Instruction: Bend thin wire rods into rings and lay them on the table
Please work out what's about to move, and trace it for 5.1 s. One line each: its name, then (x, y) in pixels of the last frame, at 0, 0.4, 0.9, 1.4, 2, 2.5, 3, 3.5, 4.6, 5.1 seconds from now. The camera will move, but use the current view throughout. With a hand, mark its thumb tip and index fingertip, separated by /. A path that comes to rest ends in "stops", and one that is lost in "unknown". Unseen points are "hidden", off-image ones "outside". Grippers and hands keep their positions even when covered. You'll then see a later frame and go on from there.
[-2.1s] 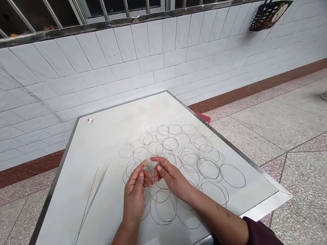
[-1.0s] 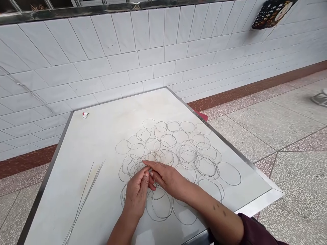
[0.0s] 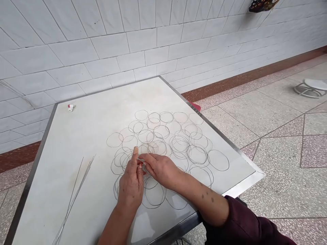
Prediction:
thin wire ring: (141, 168) (140, 168) (140, 169) (140, 168) (141, 169) (143, 168) (144, 172) (145, 172) stops
left hand: (139, 165)/(136, 149) (139, 166)/(137, 153) (137, 166)/(138, 158) (135, 167)/(138, 161) (136, 167)/(141, 165) (141, 166)/(145, 169) (141, 169)/(144, 176) (144, 172)/(146, 174) (147, 174)/(151, 175) (148, 175)/(151, 173)
right hand: (146, 164)/(141, 161) (144, 165)/(140, 164) (143, 167)/(133, 159) (146, 163)/(139, 158) (144, 163)/(140, 159) (147, 162)/(143, 163) (148, 164)/(141, 168) (150, 164)/(143, 168) (149, 169)/(145, 171) (150, 167)/(144, 171)

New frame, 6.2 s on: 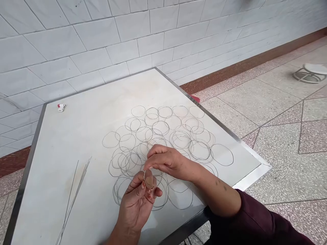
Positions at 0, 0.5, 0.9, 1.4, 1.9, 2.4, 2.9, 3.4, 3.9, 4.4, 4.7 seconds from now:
thin wire ring: (151, 177) (150, 178) (149, 175) (147, 176) (144, 173) (143, 172) (140, 170) (134, 172) stops
left hand: (148, 184)/(145, 188) (147, 185)/(145, 190) (144, 183)/(140, 189) (142, 181)/(137, 187) (137, 180)/(132, 187) (138, 181)/(134, 187) (133, 177)/(127, 184) (126, 174)/(123, 179) (125, 171)/(120, 174) (124, 168)/(123, 170) (126, 170)/(124, 171)
right hand: (150, 168)/(144, 172) (149, 168)/(145, 171) (150, 157)/(143, 158) (146, 160)/(144, 161) (148, 154)/(148, 165) (150, 154)/(151, 160) (150, 157)/(153, 161) (147, 179)/(146, 172) (146, 177)/(146, 175) (142, 170)/(143, 162) (140, 176)/(139, 172)

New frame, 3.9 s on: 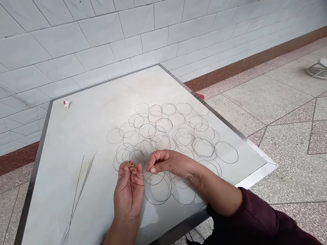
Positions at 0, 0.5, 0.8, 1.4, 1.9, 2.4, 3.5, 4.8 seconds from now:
left hand: (129, 165)/(124, 168) (128, 163)/(127, 165) (130, 164)/(128, 165) (132, 164)/(131, 165) (133, 163)/(133, 163) (137, 162)/(137, 161) (139, 164)/(140, 161) (142, 167)/(141, 165)
right hand: (149, 172)/(149, 170) (146, 165)/(147, 157) (143, 170)/(142, 167) (144, 172)/(145, 172) (142, 172)/(143, 172) (145, 167)/(143, 173) (142, 168)/(142, 170) (145, 168)/(149, 171)

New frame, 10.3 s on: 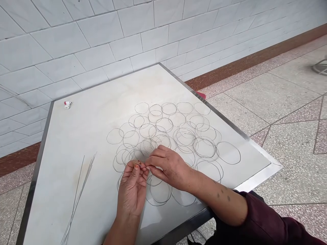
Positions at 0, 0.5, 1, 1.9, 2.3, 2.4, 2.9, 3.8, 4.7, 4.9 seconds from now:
thin wire ring: (144, 165) (144, 166) (142, 166) (141, 164) (140, 160) (140, 160) (138, 157) (147, 160) (148, 160) (149, 160)
left hand: (139, 164)/(137, 166) (140, 164)/(136, 166) (137, 164)/(135, 166) (137, 164)/(135, 166) (135, 165)/(131, 166) (136, 165)/(132, 165) (133, 165)/(130, 167) (136, 168)/(134, 175) (139, 170)/(137, 176) (140, 171)/(138, 177)
right hand: (148, 166)/(147, 169) (147, 165)/(149, 170) (145, 169)/(146, 169) (149, 164)/(147, 165) (145, 167)/(150, 166) (145, 166)/(150, 167) (149, 159)/(152, 160) (160, 156)/(161, 155) (158, 152)/(157, 155) (157, 152)/(158, 154)

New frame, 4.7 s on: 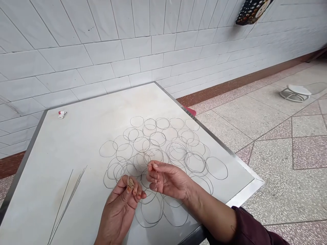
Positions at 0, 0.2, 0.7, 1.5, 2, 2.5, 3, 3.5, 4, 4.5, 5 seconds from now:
thin wire ring: (142, 174) (143, 174) (139, 172) (146, 173) (147, 173) (148, 174) (148, 173) (148, 172) (148, 170) (148, 172) (153, 187)
left hand: (132, 185)/(130, 192) (134, 186)/(131, 193) (130, 184)/(128, 184) (139, 186)/(140, 190) (140, 184)/(143, 186) (143, 187)/(144, 189) (143, 186)/(145, 189) (142, 188)/(144, 186) (141, 186)/(144, 186) (142, 188)/(147, 195) (147, 190)/(150, 202)
right hand: (152, 166)/(151, 169) (151, 166)/(152, 169) (144, 212)/(144, 151) (138, 206)/(149, 150) (139, 199)/(147, 152) (141, 204)/(146, 153) (142, 201)/(145, 153) (143, 202)/(150, 148) (141, 203)/(152, 146) (157, 172)/(147, 153) (149, 179)/(145, 178)

